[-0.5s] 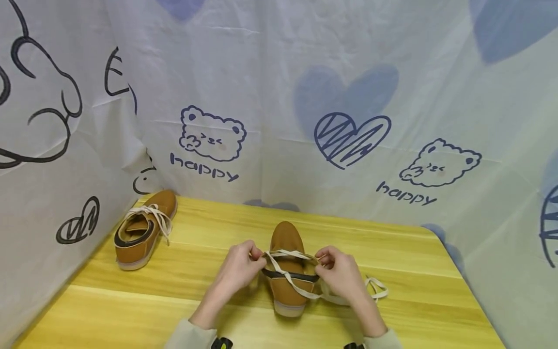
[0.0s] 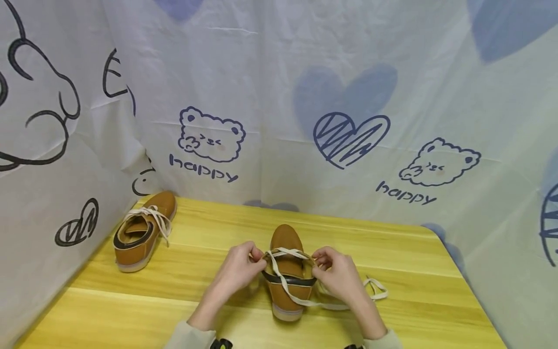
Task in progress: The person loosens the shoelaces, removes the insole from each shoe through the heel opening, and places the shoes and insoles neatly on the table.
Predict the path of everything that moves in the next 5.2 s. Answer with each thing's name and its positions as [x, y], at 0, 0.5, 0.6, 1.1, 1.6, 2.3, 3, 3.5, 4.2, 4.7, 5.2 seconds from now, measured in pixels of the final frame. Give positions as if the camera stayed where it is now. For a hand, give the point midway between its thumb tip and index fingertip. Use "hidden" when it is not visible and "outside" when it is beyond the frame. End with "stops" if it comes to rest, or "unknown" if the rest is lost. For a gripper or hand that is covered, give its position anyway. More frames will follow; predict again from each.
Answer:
brown shoe with white laces: [288, 271] [288, 274] [288, 275] [288, 275] [288, 275] [289, 276] [291, 286] [287, 280] stops
left hand: [261, 258] [269, 262] [271, 261] [274, 240] [280, 232] [279, 236] [269, 251] [261, 267] stops
right hand: [311, 259] [304, 261] [303, 261] [300, 280] [291, 291] [294, 296] [318, 289] [325, 267] [323, 254] [306, 256] [305, 261]

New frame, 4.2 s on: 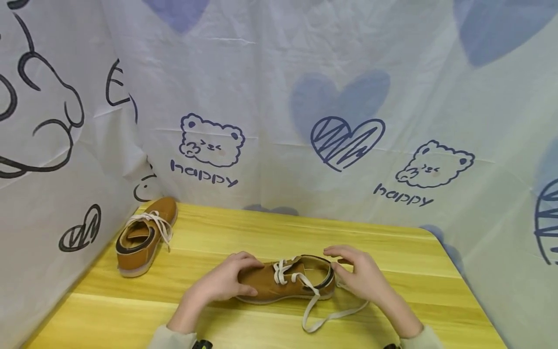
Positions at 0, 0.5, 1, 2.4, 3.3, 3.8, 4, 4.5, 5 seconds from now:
right hand: [322, 255] [306, 258] [304, 263] [305, 265] [305, 269] [301, 265] [300, 262] [299, 260] [305, 262]

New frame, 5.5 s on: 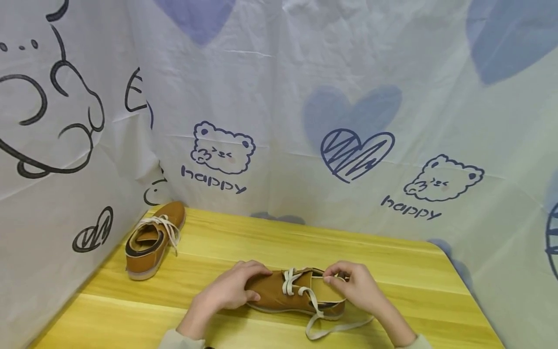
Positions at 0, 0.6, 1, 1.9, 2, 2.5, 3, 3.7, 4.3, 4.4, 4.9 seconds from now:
tan insole: [324, 289] [331, 288] [333, 290] [328, 290] [328, 290] [327, 290] [327, 290] [330, 290] [339, 290] [340, 290] [349, 290]
right hand: [319, 274] [331, 271] [333, 272] [320, 295] [320, 295] [321, 296] [324, 295] [337, 294] [351, 295] [354, 296] [370, 295]

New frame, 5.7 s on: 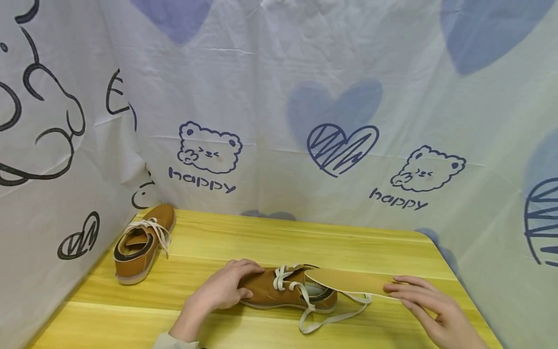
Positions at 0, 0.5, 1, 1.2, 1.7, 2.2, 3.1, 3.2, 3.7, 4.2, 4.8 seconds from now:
tan insole: [359, 283] [376, 259] [397, 247] [409, 247] [430, 254] [436, 260] [435, 265] stops
right hand: [387, 290] [397, 275] [409, 261] [419, 260] [437, 263] [438, 270] [424, 273] [424, 271] [398, 259] [347, 269] [325, 275]

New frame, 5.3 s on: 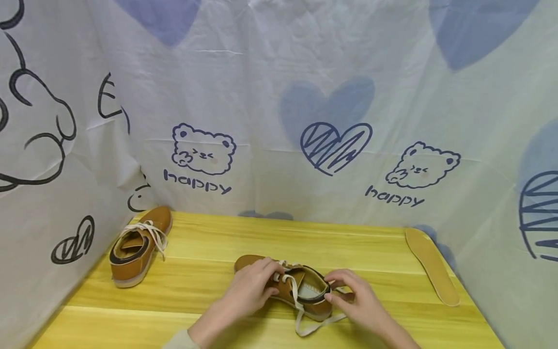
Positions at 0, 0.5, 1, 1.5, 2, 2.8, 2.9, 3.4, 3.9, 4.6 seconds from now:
brown shoe with white laces: [284, 286] [287, 282] [276, 281] [268, 267] [263, 254] [260, 249] stops
left hand: [280, 277] [267, 262] [260, 268] [257, 266] [251, 253] [242, 243] [235, 240] [176, 220] [144, 221] [144, 228]
right hand: [321, 281] [309, 289] [286, 284] [274, 268] [267, 254] [266, 249] stops

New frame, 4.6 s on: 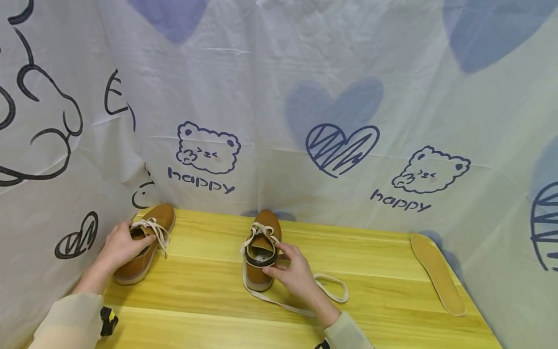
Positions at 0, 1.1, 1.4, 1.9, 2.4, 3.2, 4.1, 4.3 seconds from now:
brown shoe with white laces: [144, 245] [165, 266] [174, 276] [188, 286] [201, 292] [214, 296] stops
left hand: [147, 225] [169, 247] [179, 255] [195, 266] [206, 275] [207, 266] [205, 253] [205, 256]
right hand: [268, 251] [268, 252] [269, 254] [269, 257] [260, 269] [228, 296] [226, 296] [231, 298]

